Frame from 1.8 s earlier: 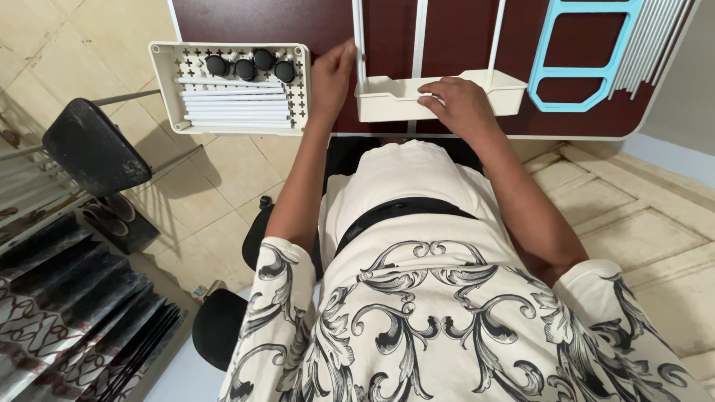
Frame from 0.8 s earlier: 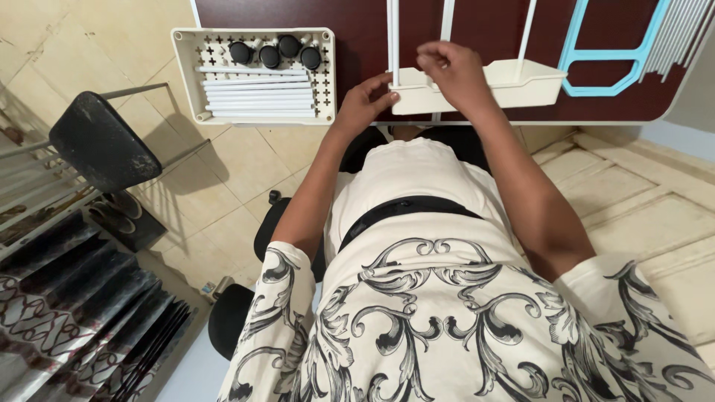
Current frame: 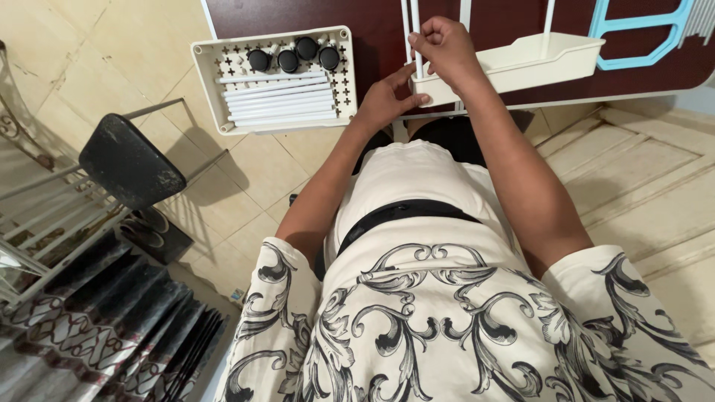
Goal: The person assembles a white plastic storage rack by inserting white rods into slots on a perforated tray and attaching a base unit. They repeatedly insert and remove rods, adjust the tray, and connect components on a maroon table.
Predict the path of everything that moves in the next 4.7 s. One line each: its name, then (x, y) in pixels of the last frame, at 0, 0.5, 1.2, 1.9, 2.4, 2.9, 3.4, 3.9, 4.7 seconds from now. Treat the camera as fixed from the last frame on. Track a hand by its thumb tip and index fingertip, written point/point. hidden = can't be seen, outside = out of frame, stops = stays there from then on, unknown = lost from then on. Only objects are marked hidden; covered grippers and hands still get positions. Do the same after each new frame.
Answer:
left hand: (427, 100)/(413, 65) (429, 102)/(412, 72) (428, 101)/(418, 76) (427, 102)/(418, 81) (428, 102)/(419, 76) (430, 103)/(423, 77) (427, 102)/(416, 74) (430, 99)/(422, 73) (428, 100)/(415, 65)
right hand: (410, 36)/(416, 41) (412, 31)/(413, 43) (414, 37)/(421, 42) (415, 35)/(419, 43) (419, 40)/(424, 55) (420, 35)/(421, 53) stops

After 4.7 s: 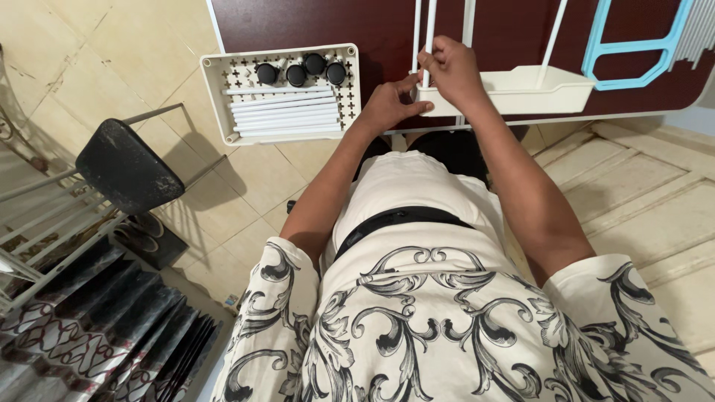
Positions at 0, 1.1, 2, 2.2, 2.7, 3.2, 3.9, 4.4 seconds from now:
white plastic tray with upright rods: (504, 93) (503, 95) (504, 89) (503, 89) (501, 89) (499, 87) (492, 91) (486, 91)
white plastic rod: (430, 36) (436, 31) (434, 27) (435, 27) (432, 24) (428, 25) (427, 24) (450, 17)
left hand: (432, 110)/(418, 75) (432, 109)/(421, 77) (432, 105)/(419, 75) (431, 106)/(420, 74) (430, 104)/(422, 71) (429, 104)/(419, 73) (422, 106)/(415, 69) (409, 98)/(402, 68)
right hand: (420, 53)/(424, 60) (428, 48)/(431, 58) (421, 59)/(428, 59) (426, 52)/(432, 61) (423, 46)/(425, 58) (415, 61)/(421, 60) (414, 48)/(415, 52) (438, 48)/(438, 48)

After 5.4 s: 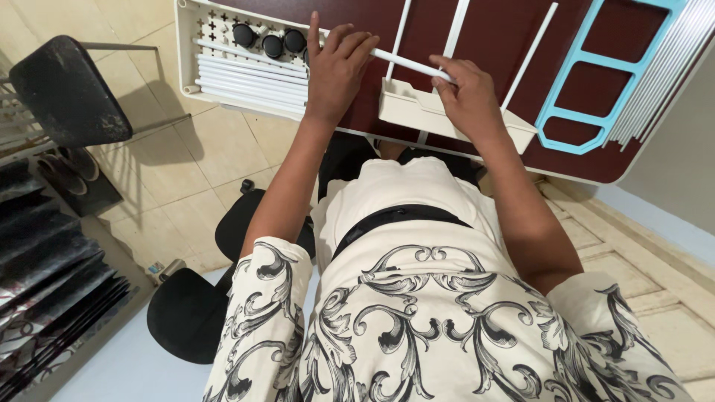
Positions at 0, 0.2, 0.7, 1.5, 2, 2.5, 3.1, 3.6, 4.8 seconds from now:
white plastic tray with upright rods: (455, 116) (455, 116) (455, 116) (455, 116) (455, 116) (455, 116) (425, 88) (387, 94) (337, 76)
white plastic rod: (393, 58) (387, 64) (334, 78) (296, 107) (286, 103) (269, 81) hidden hidden hidden
left hand: (371, 52)/(375, 36) (363, 56)/(367, 40) (313, 70)/(309, 61) (263, 111)/(267, 105) (255, 107)/(255, 100) (250, 89)/(253, 79) (275, 77)/(275, 54) (307, 111)/(303, 52) (299, 87)/(294, 22)
right hand: (433, 78)/(431, 57) (427, 81)/(433, 68) (377, 103)/(381, 91) (333, 125)/(333, 117) (322, 123)/(321, 112) (303, 101)/(305, 89) (333, 73)/(337, 58) (356, 108)/(363, 75) (383, 105)/(389, 75)

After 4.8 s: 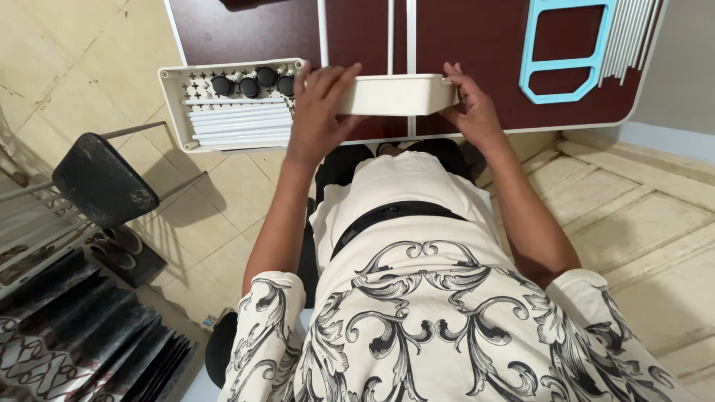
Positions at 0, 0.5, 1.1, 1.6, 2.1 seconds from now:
white plastic tray with upright rods: (391, 95) (409, 97) (391, 106) (398, 112) (385, 132)
left hand: (370, 114)/(364, 56) (392, 125)/(397, 77) (368, 137)/(326, 69) (354, 130)/(349, 93) (388, 145)/(389, 111)
right hand: (438, 110)/(441, 81) (432, 97)/(440, 62) (423, 137)/(432, 90) (430, 143)/(440, 98) (418, 161)/(421, 100)

